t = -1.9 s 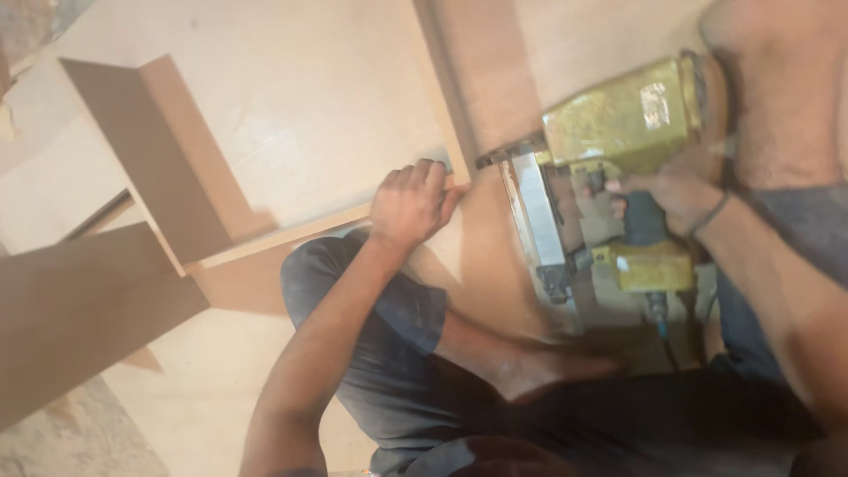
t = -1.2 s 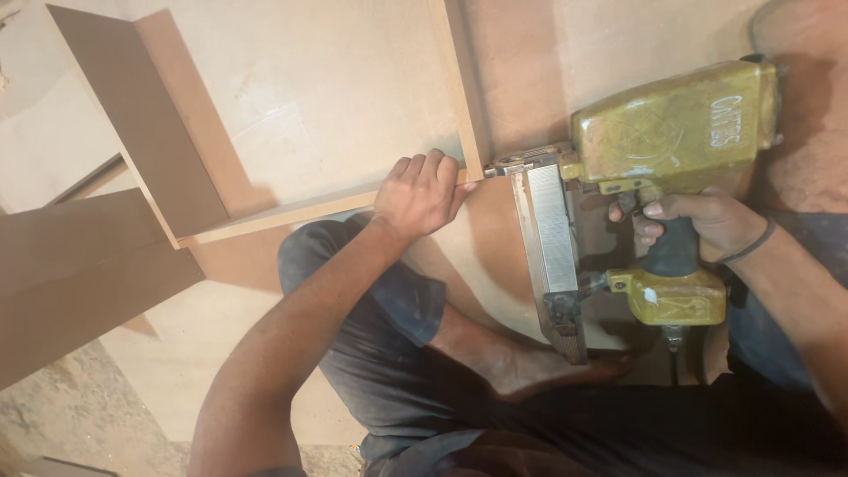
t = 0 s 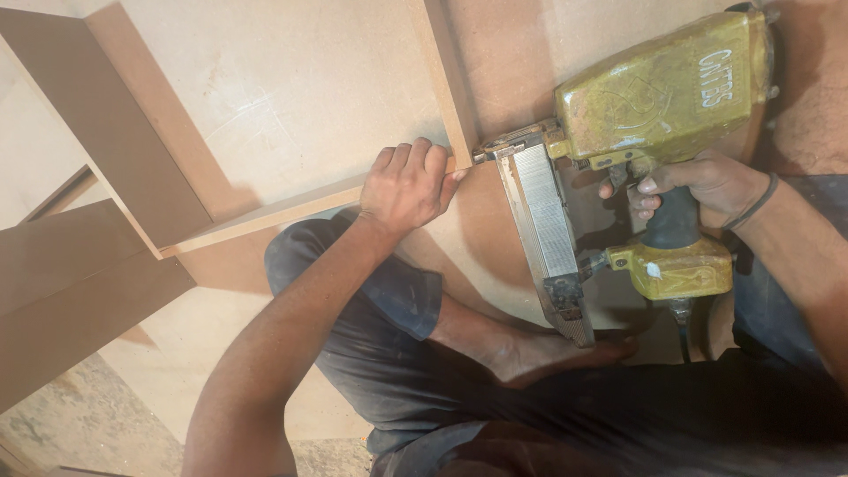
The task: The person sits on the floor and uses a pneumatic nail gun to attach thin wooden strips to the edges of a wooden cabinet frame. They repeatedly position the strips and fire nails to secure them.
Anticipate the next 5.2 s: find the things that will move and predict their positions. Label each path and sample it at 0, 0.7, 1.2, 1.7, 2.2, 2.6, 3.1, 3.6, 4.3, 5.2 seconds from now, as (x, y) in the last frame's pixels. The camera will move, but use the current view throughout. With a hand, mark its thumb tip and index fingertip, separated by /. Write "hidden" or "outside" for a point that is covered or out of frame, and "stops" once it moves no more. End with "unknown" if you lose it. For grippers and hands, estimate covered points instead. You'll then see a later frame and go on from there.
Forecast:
yellow pneumatic nail gun: (625, 152) (620, 154) (617, 151) (611, 156) (610, 156) (607, 157) (603, 148) (629, 108) (612, 85) (612, 85)
U-shaped wooden frame: (311, 205) (304, 210) (308, 205) (303, 206) (299, 205) (301, 204) (297, 207) (286, 194) (304, 190) (313, 134)
left hand: (460, 170)/(437, 160) (452, 173)/(433, 160) (453, 172)/(428, 161) (450, 172)/(425, 163) (450, 169)/(425, 162) (451, 171)/(425, 163) (441, 170)/(417, 161) (462, 141)/(435, 123) (468, 168)/(470, 160) (447, 120)/(447, 107)
right hand: (646, 187)/(606, 161) (644, 187)/(611, 165) (638, 183)/(602, 165) (633, 187)/(596, 165) (634, 186)/(597, 164) (629, 187)/(591, 166) (624, 179)/(596, 162) (636, 131)/(647, 109) (485, 120)/(562, 24) outside

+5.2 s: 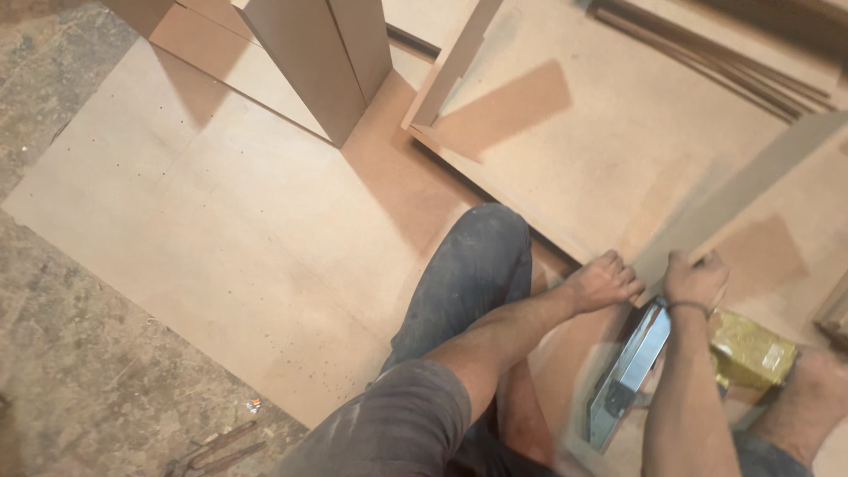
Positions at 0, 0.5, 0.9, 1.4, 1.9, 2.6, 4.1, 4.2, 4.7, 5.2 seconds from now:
U-shaped wooden frame: (523, 205) (534, 216) (479, 194) (353, 171) (279, 165) (211, 101) (207, 89) (211, 92) (207, 84) (222, 93)
left hand: (640, 285)/(646, 280) (527, 179)/(529, 174) (363, 135)/(350, 130) (245, 144)/(226, 153) (361, 193)/(315, 199) (281, 138)/(240, 125) (331, 198)/(318, 194) (331, 198)/(318, 196) (317, 172)/(305, 169) (327, 176)/(297, 171)
right hand: (679, 251)/(687, 254) (657, 262)/(679, 256) (647, 232)/(659, 231) (510, 176)/(524, 172) (398, 256)/(427, 213) (398, 285)/(403, 250) (395, 286)/(400, 255) (396, 289)/(400, 260) stops

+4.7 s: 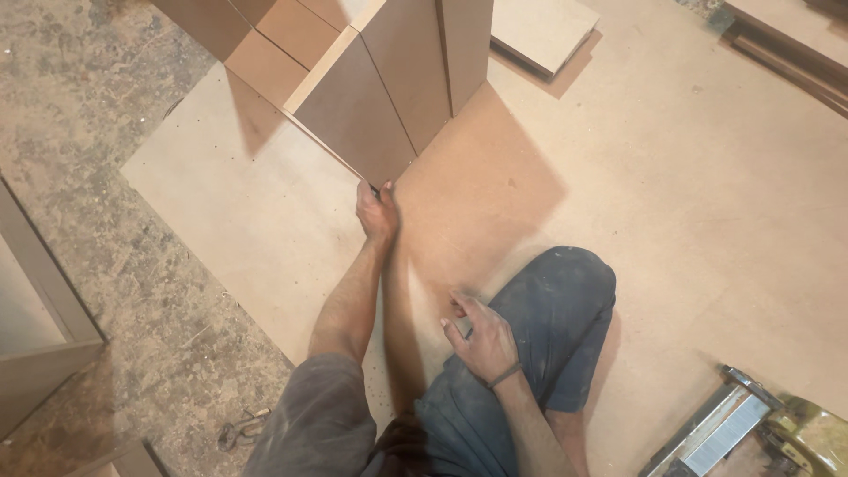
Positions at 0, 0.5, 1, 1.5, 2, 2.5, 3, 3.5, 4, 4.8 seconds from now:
U-shaped wooden frame: (302, 109) (312, 116) (438, 158) stops
long wooden board: (541, 27) (541, 27) (541, 27) outside (587, 147) (627, 235) (680, 266) (646, 259) (604, 264) (606, 249)
wooden side board: hidden hidden hidden outside outside outside outside outside (754, 276) (751, 291)
left hand: (387, 182)/(375, 177) (396, 186)/(367, 177) (531, 146)/(510, 121) (516, 55)/(506, 79) (602, 222)/(598, 230) (601, 311)/(589, 316) (593, 327)/(665, 292) (624, 311)/(668, 284) (631, 316)/(641, 297) (651, 339)/(664, 323)
right hand: (446, 322)/(454, 294) (448, 326)/(456, 298) (457, 355)/(465, 335) outside outside outside outside outside (701, 366)/(711, 339) (672, 367)/(673, 368)

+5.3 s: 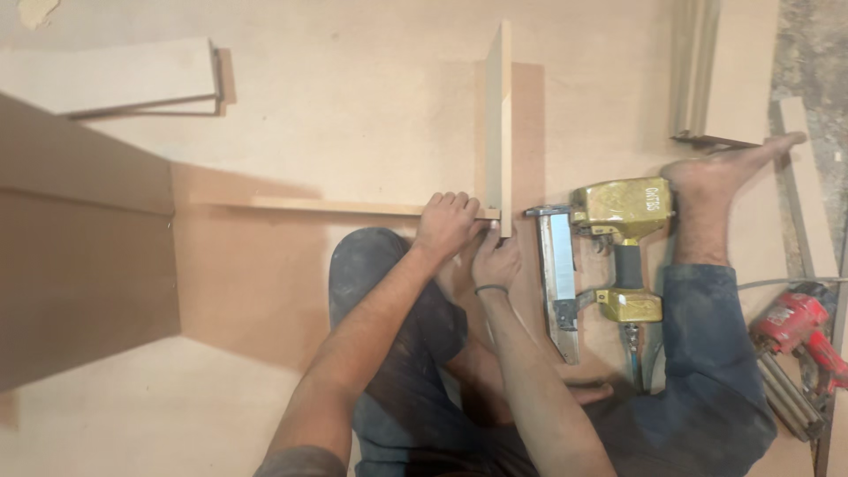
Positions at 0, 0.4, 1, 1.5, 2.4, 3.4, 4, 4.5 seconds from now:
long wooden board: (364, 208) (351, 209) (344, 211) (355, 215) (374, 211) (362, 211) stops
wooden side board: (501, 126) (501, 124) (503, 117) (500, 141) (492, 150) (494, 169) (490, 161) (487, 166)
left hand: (484, 226)/(471, 211) (489, 229)/(472, 215) (488, 225)/(467, 215) (492, 218)/(471, 210) (491, 222)/(502, 189) (489, 223)/(499, 206) stops
right hand: (494, 225)/(498, 222) (497, 241)/(500, 225) (496, 229)/(500, 203) (489, 221)/(491, 217) (483, 228)/(492, 206) (487, 226)/(493, 213) (486, 227)/(490, 215) (484, 228)/(486, 215)

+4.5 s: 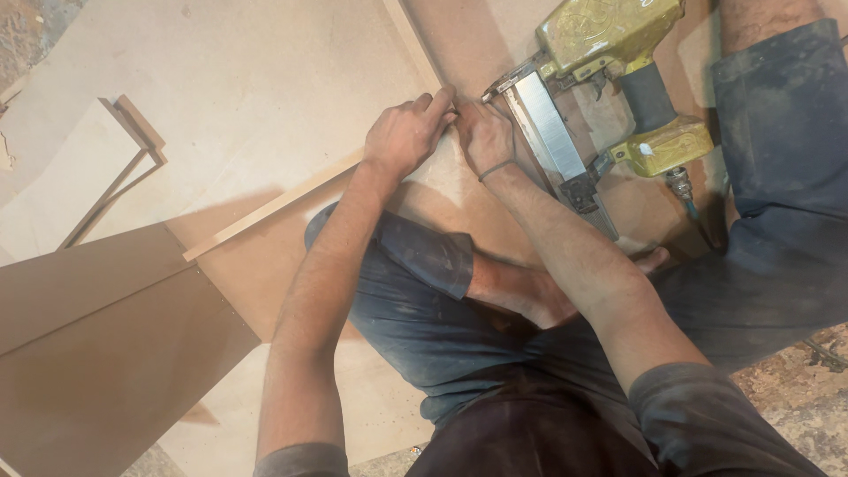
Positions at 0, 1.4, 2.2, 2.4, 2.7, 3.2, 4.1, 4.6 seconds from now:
yellow pneumatic nail gun: (603, 69) (603, 69) (603, 69) (603, 69) (603, 69) (603, 69) (570, 67) (570, 68)
wooden side board: (415, 46) (426, 59) (427, 58) (425, 56) (425, 54) (422, 55) (421, 63) (421, 66)
left hand: (452, 117)/(448, 91) (454, 119)/(453, 91) (454, 115)/(452, 88) (454, 114)/(452, 88) (454, 115)/(452, 87) (445, 116)/(454, 92) (427, 135)/(449, 104) (428, 135)/(450, 106)
right hand: (461, 116)/(456, 101) (462, 116)/(458, 101) (463, 114)/(460, 101) (463, 110)/(461, 100) (463, 111)/(459, 98) (631, 72)/(675, 44) (579, 92)/(560, 92) (581, 99)/(561, 96)

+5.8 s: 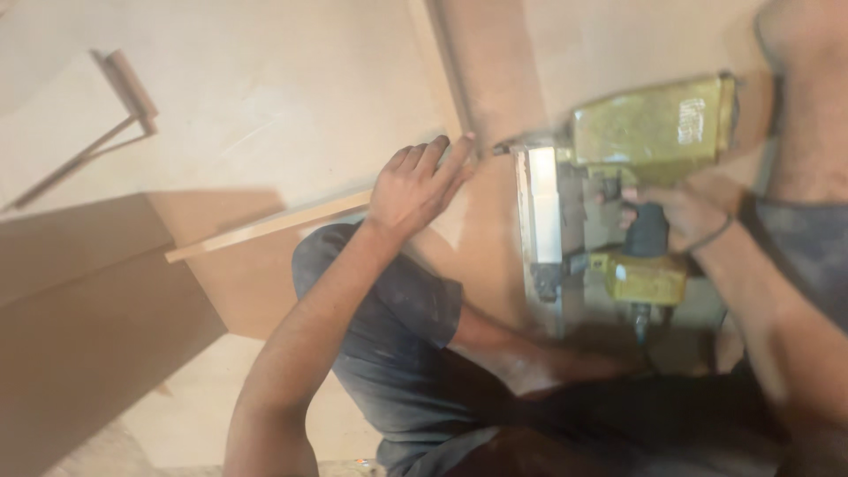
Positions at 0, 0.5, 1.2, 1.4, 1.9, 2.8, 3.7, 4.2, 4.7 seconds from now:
yellow pneumatic nail gun: (623, 170) (625, 175) (624, 167) (619, 167) (616, 174) (613, 183) (602, 177) (598, 173) (618, 165)
wooden side board: (441, 66) (448, 86) (447, 83) (447, 83) (448, 91) (443, 88) (445, 104) (446, 112) (438, 74)
left hand: (459, 175)/(457, 144) (462, 174)/(428, 172) (462, 178)/(443, 158) (461, 178)/(439, 169) (461, 181)/(430, 180) (458, 180)/(425, 177) (459, 184)/(421, 185) (457, 185)/(419, 185) (459, 166)/(427, 160)
right hand: (628, 194)/(612, 173) (643, 204)/(613, 189) (645, 194)/(612, 176) (642, 195)/(610, 179) (638, 204)/(604, 191) (625, 211)/(596, 194) (618, 203)/(586, 185) (613, 205)/(584, 185) (625, 182)/(617, 168)

